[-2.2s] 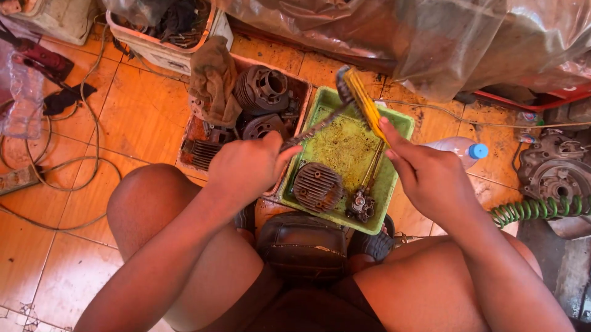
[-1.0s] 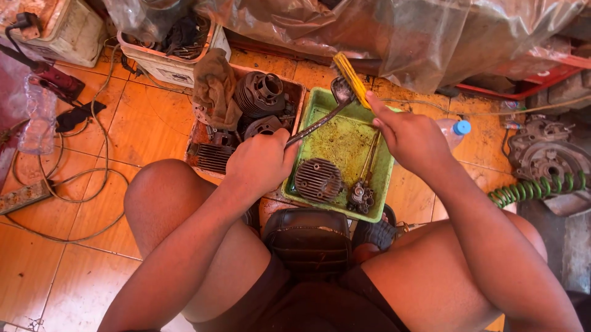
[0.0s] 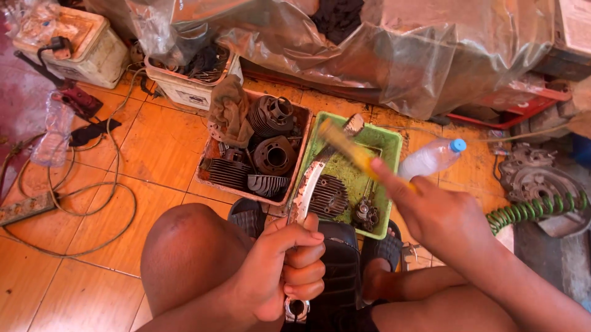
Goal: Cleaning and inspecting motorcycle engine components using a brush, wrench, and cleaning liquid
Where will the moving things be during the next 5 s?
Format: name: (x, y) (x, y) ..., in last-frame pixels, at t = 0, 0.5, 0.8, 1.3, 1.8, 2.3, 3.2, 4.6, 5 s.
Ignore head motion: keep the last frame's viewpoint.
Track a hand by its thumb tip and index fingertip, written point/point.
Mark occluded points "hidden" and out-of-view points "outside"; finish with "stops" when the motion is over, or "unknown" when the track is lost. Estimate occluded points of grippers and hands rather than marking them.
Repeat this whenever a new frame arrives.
yellow wire brush: (354, 152) (327, 166) (378, 109) (392, 100) (337, 110) (342, 102) (355, 34) (337, 50) (264, 145)
curved metal kick-start lever: (304, 196) (313, 176) (320, 158) (330, 127) (322, 120) (313, 118) (306, 77) (194, 117) (222, 150)
left hand: (321, 241)/(292, 242) (328, 214)/(309, 213) (336, 196)/(308, 197) (342, 157)/(319, 162) (335, 145)/(312, 146) (325, 144)/(303, 143) (317, 107)/(304, 111) (194, 135)/(221, 154) (215, 165)/(235, 187)
right hand: (396, 199)/(378, 166) (372, 214)/(352, 179) (387, 168)/(385, 126) (395, 154)/(409, 111) (366, 147)/(355, 114) (367, 140)/(356, 117) (365, 86)/(365, 47) (353, 88)/(350, 54) (301, 142)/(274, 140)

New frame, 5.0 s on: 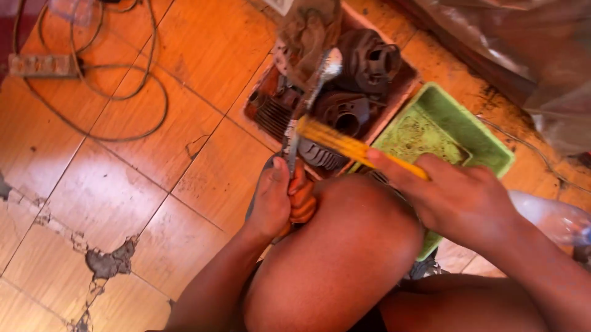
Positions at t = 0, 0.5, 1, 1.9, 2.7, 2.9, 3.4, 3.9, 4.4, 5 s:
yellow wire brush: (356, 150) (333, 80) (322, 103) (322, 133) (337, 106) (322, 130) (316, 102) (555, 190) outside outside
curved metal kick-start lever: (295, 134) (303, 98) (277, 127) (297, 108) (289, 115) (290, 105) (263, 124) (575, 232) (587, 207) (523, 143)
left hand: (279, 157)/(293, 191) (289, 108)/(301, 145) (261, 141)/(272, 173) (282, 130)/(290, 161) (273, 128)/(288, 162) (276, 129)/(286, 158) (247, 137)/(262, 171) (538, 183)/(523, 279) (578, 154)/(542, 239) (497, 184)/(460, 193)
right hand: (411, 172)/(375, 155) (376, 106)/(349, 91) (365, 128)/(335, 109) (373, 139)/(331, 135) (373, 119)/(348, 110) (372, 131)/(336, 133) (371, 138)/(329, 113) (529, 258)/(570, 231) outside outside

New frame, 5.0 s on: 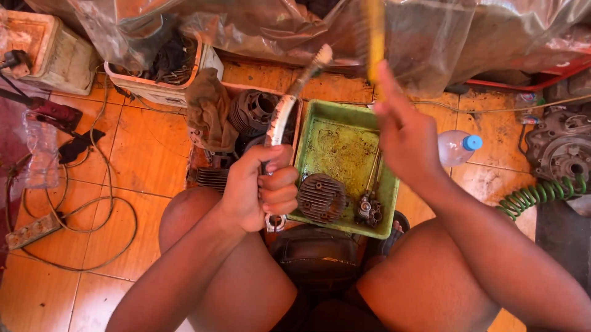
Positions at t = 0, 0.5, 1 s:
yellow wire brush: (375, 44) (380, 122) (373, 122)
curved metal kick-start lever: (278, 124) (332, 137) (329, 131)
left hand: (282, 154)/(268, 170) (313, 140)/(318, 182) (316, 133)/(321, 173)
right hand: (378, 109)/(386, 65) (386, 123)/(373, 108) (382, 120)/(366, 109)

